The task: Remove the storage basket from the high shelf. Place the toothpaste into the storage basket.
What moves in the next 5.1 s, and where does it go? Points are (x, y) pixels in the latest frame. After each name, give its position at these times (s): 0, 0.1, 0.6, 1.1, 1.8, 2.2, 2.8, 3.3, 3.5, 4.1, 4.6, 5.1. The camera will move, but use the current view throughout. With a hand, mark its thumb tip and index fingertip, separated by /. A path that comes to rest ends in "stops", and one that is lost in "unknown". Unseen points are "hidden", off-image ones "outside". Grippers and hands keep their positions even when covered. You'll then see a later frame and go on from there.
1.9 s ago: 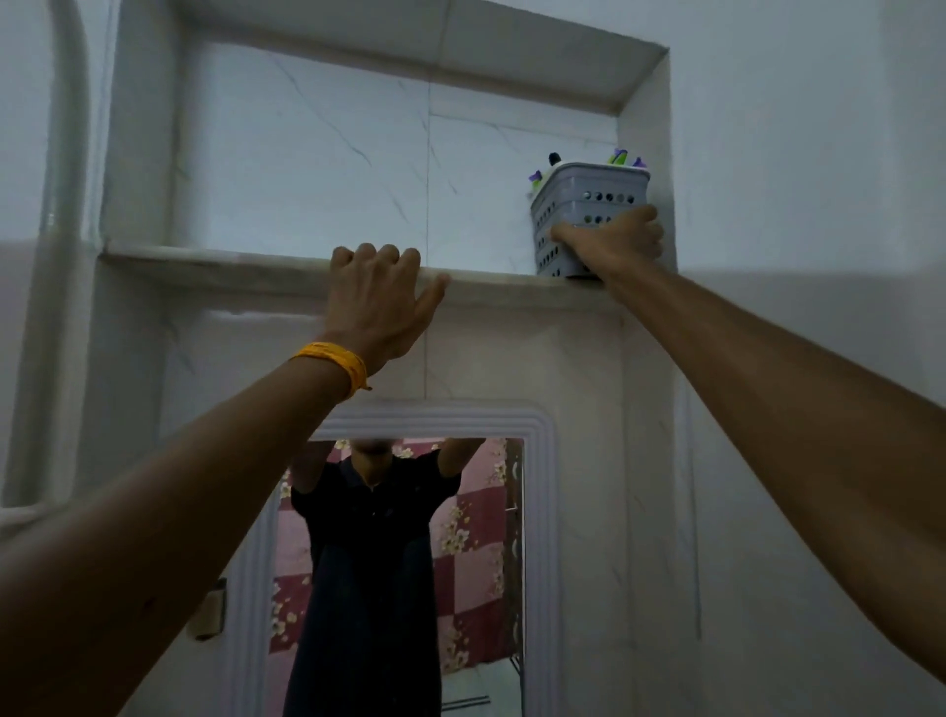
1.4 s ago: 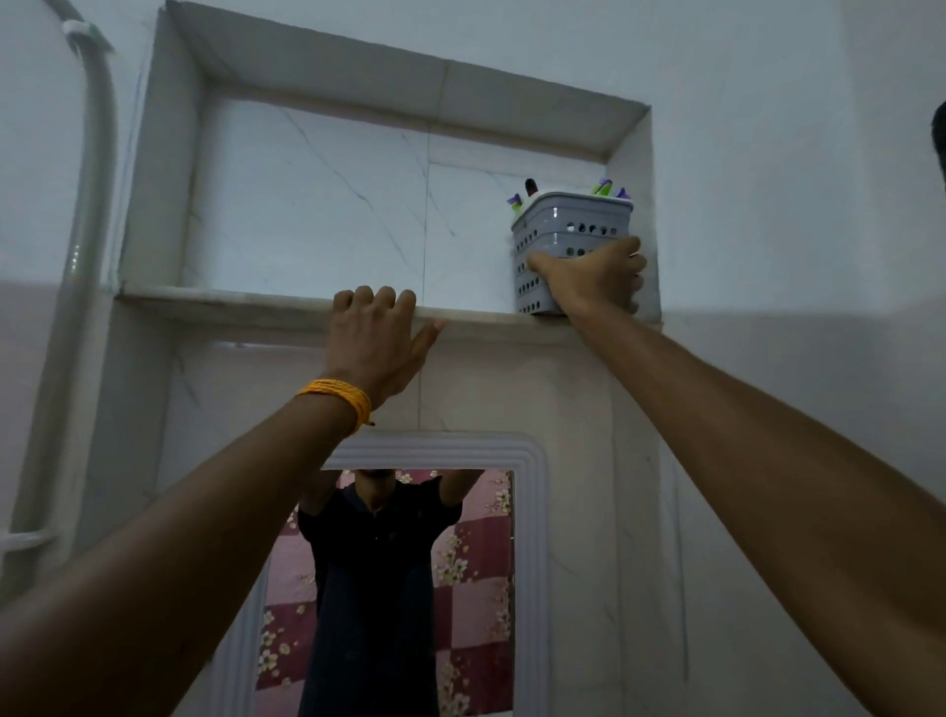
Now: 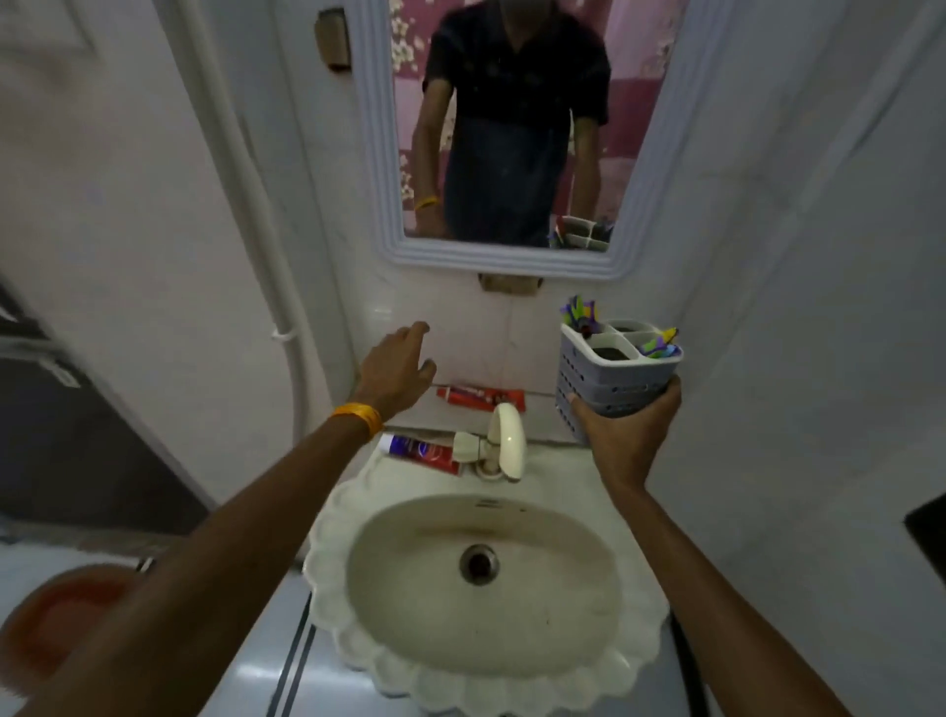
grey perforated storage basket: (616, 378) (603, 398) (573, 433) (574, 448) (573, 448) (572, 445) stops
purple and red toothpaste tube with white cap: (421, 451) (421, 451) (421, 451) (428, 446) (533, 350) (578, 392) (582, 408) stops
red toothpaste tube with red cap: (483, 396) (483, 396) (483, 396) (483, 396) (483, 396) (483, 396) (483, 396) (483, 396) (483, 396) (483, 396) (484, 399) (502, 331)
left hand: (432, 361)/(425, 329) (429, 397)/(425, 370) (400, 454)/(406, 433) (411, 458)/(408, 442) (515, 352)/(529, 331) (563, 384)/(584, 375) (574, 397)/(589, 390) (583, 398)/(592, 394) (577, 406)/(579, 404) (460, 400)/(462, 384) (459, 412)/(455, 391) (489, 319)/(478, 331)
right hand: (565, 397)/(657, 368) (555, 421)/(638, 392) (530, 457)/(604, 434) (527, 482)/(604, 450) (529, 480)/(606, 449) (529, 479)/(603, 450) (529, 474)/(606, 446) (530, 466)/(607, 443) stops

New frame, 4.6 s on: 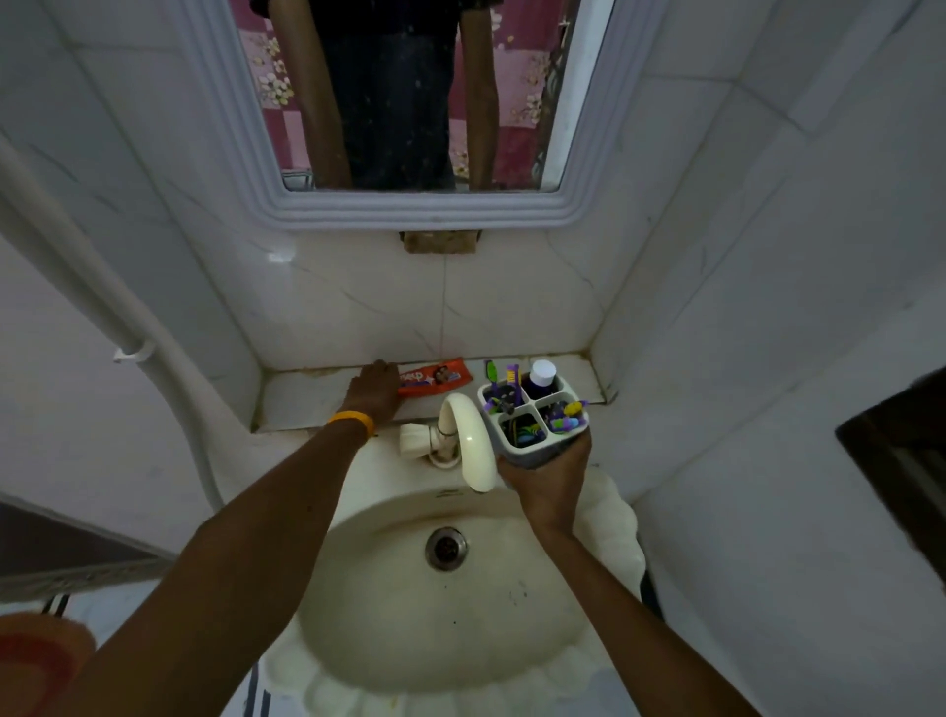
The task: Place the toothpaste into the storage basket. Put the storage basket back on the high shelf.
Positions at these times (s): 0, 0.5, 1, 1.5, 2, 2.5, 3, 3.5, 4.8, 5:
grey perforated storage basket: (534, 420) (535, 417) (538, 420) (536, 418) (540, 421) (545, 427) (541, 415) (584, 330) hidden hidden
purple and red toothpaste tube with white cap: (541, 381) (542, 381) (547, 383) (551, 382) (544, 378) (551, 384) (545, 378) (605, 262) hidden hidden
red toothpaste tube with red cap: (427, 380) (446, 321) (527, 408) (536, 409) (530, 431) (535, 439) (523, 426) (590, 310) hidden hidden
left hand: (399, 395)/(391, 371) (424, 296)/(411, 310) (535, 372)/(497, 369) (547, 353)/(509, 349) (549, 399)/(523, 375) (531, 401)/(525, 386) (533, 369)/(507, 366) (475, 252)/(454, 224) unknown
right hand: (490, 459)/(569, 416) (487, 455)/(567, 412) (490, 452)/(571, 415) (492, 453)/(569, 416) (493, 447)/(564, 414) (490, 451)/(572, 413) (498, 445)/(570, 415) (538, 349)/(629, 311) unknown

